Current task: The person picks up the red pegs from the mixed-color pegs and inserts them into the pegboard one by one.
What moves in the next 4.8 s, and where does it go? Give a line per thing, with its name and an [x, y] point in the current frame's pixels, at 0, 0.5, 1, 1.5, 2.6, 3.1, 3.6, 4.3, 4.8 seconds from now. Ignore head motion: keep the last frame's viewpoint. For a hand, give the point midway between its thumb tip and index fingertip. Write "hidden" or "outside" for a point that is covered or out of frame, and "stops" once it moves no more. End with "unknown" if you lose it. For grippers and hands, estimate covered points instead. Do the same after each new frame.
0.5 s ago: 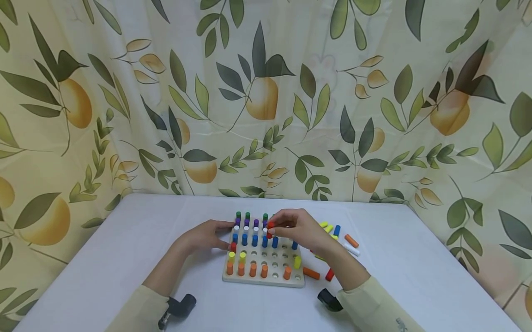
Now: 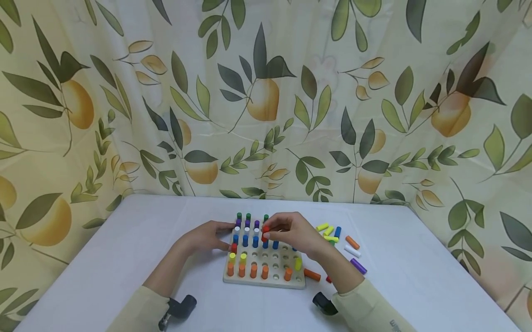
red wooden peg: [265, 233] [261, 235] [256, 238] [253, 242] [247, 247] stops
right hand: [273, 232] [269, 233] [265, 236] [261, 240] [256, 246] stops

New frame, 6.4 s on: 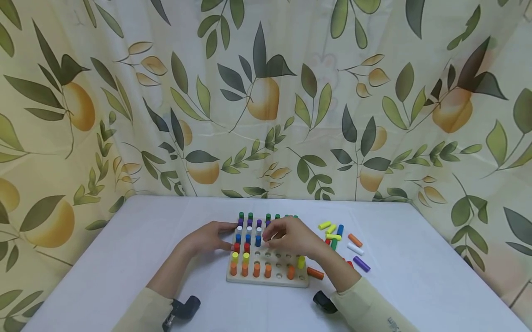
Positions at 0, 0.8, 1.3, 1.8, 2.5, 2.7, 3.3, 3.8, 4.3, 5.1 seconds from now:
right hand: [274, 241] [304, 236] [320, 230] [327, 237] [327, 242] [326, 244] [326, 246] [323, 241] stops

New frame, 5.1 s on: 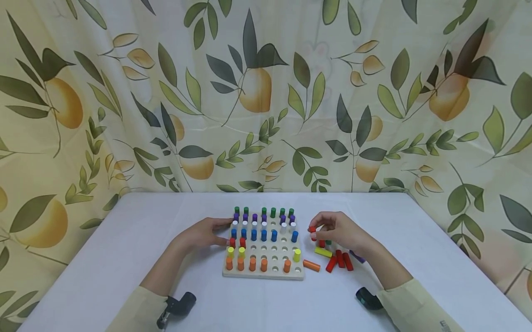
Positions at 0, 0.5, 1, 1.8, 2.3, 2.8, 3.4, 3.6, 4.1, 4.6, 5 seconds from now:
red wooden peg: [313, 233] [311, 232] [309, 229] [307, 230] [306, 230] [301, 231] [301, 231] [300, 231] [297, 235] [294, 235] [291, 235]
right hand: [319, 232] [317, 230] [316, 225] [313, 226] [312, 227] [310, 227] [309, 228] [309, 228] [305, 230] [302, 231] [298, 232]

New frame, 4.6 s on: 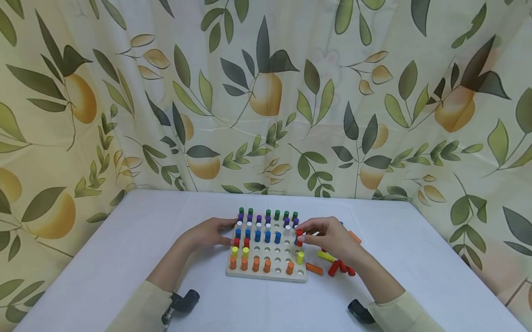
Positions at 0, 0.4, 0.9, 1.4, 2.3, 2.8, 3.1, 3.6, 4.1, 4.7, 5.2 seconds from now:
red wooden peg: [299, 237] [296, 237] [288, 234] [279, 236] [269, 238] [263, 240] [259, 242] stops
right hand: [306, 233] [303, 234] [297, 231] [287, 232] [278, 234] [272, 237] [269, 240] stops

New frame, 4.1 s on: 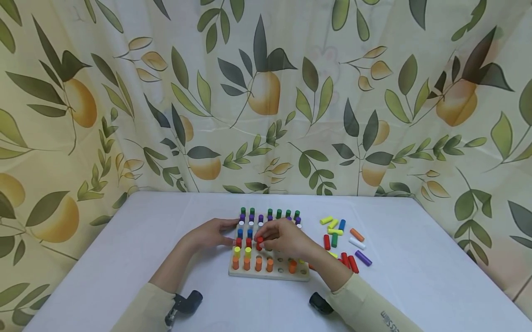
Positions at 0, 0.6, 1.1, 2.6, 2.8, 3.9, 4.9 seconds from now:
right hand: [268, 242] [269, 242] [268, 242] [280, 231] [287, 231] [326, 234] [342, 240]

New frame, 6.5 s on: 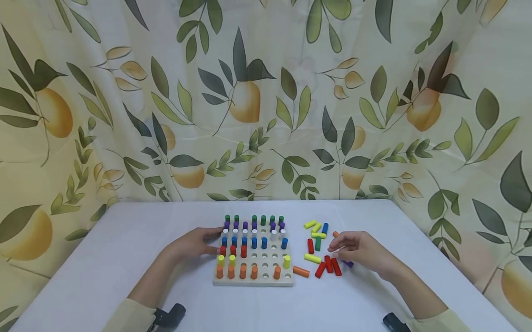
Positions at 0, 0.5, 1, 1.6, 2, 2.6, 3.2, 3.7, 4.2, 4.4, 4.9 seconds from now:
red wooden peg: [336, 267] [336, 267] [336, 267] [336, 267] [337, 267] [337, 267] [337, 267] [340, 261] [338, 256] [338, 255] [337, 248]
right hand: [340, 251] [342, 251] [343, 255] [343, 257] [344, 260] [344, 262] [345, 262] [347, 261] [343, 254] [343, 253] [342, 246]

